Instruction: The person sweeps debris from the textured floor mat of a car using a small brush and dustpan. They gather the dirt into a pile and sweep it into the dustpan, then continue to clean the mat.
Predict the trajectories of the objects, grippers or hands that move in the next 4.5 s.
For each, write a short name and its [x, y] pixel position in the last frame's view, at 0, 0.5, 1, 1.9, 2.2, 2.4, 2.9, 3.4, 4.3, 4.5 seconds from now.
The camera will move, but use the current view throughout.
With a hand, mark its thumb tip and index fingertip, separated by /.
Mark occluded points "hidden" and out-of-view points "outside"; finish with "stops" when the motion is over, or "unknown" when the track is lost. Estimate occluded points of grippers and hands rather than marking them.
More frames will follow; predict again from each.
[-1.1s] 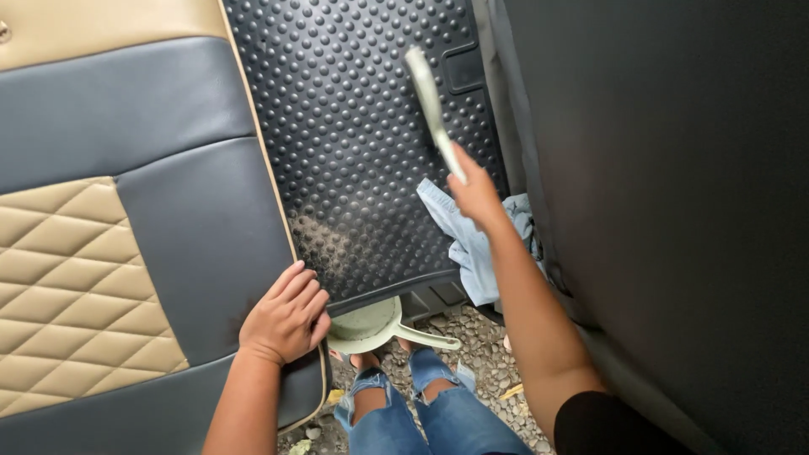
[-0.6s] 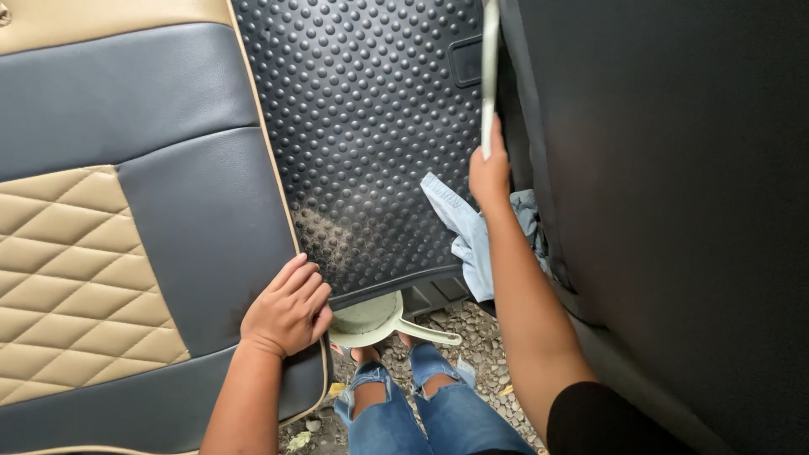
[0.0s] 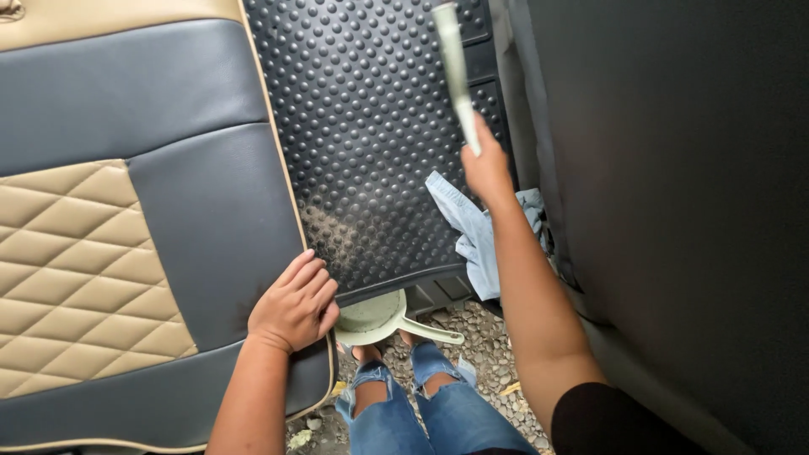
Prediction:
pale green hand brush with maroon bristles: [456, 73] [475, 92] [491, 116] [497, 65] [461, 74] [447, 91] [453, 62] [413, 99] [509, 131] [473, 132]
right hand: [466, 149]/[473, 113] [459, 170]/[475, 140] [498, 191]/[503, 161] [493, 151]/[501, 127] [477, 143]/[475, 123] [461, 152]/[458, 136] [473, 128]/[477, 111] [432, 152]/[432, 134] [497, 210]/[499, 199] [483, 213]/[499, 184]

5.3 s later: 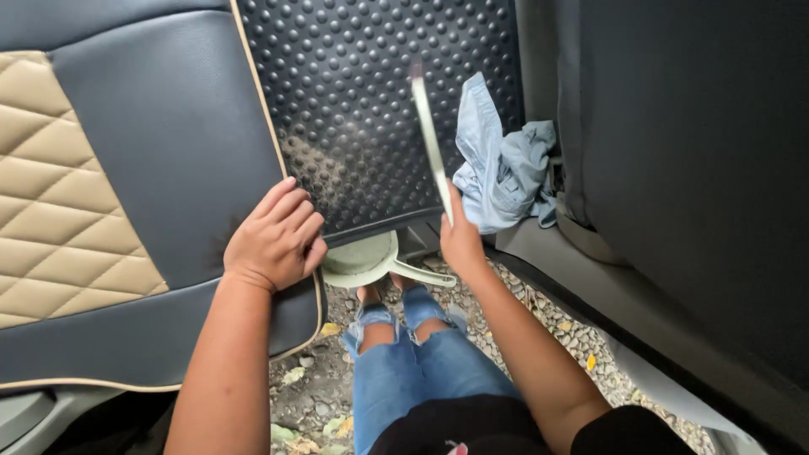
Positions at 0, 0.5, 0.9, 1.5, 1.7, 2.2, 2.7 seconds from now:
pale green hand brush with maroon bristles: [426, 124] [494, 138] [509, 109] [423, 123] [420, 109] stops
light blue cloth: [502, 164] [502, 164] [502, 164] [502, 164] [502, 164] [545, 156] [516, 177]
left hand: [321, 229]/[308, 230] [346, 215]/[321, 227] [339, 200]/[322, 221] [340, 204]/[324, 217] [339, 204]/[323, 218] [340, 204]/[324, 218] [340, 201]/[322, 225]
right hand: [442, 218]/[445, 178] [487, 215]/[497, 183] [495, 160]/[507, 128] [436, 195]/[440, 167] [421, 184]/[431, 146] [506, 195]/[505, 164] [496, 207]/[496, 174]

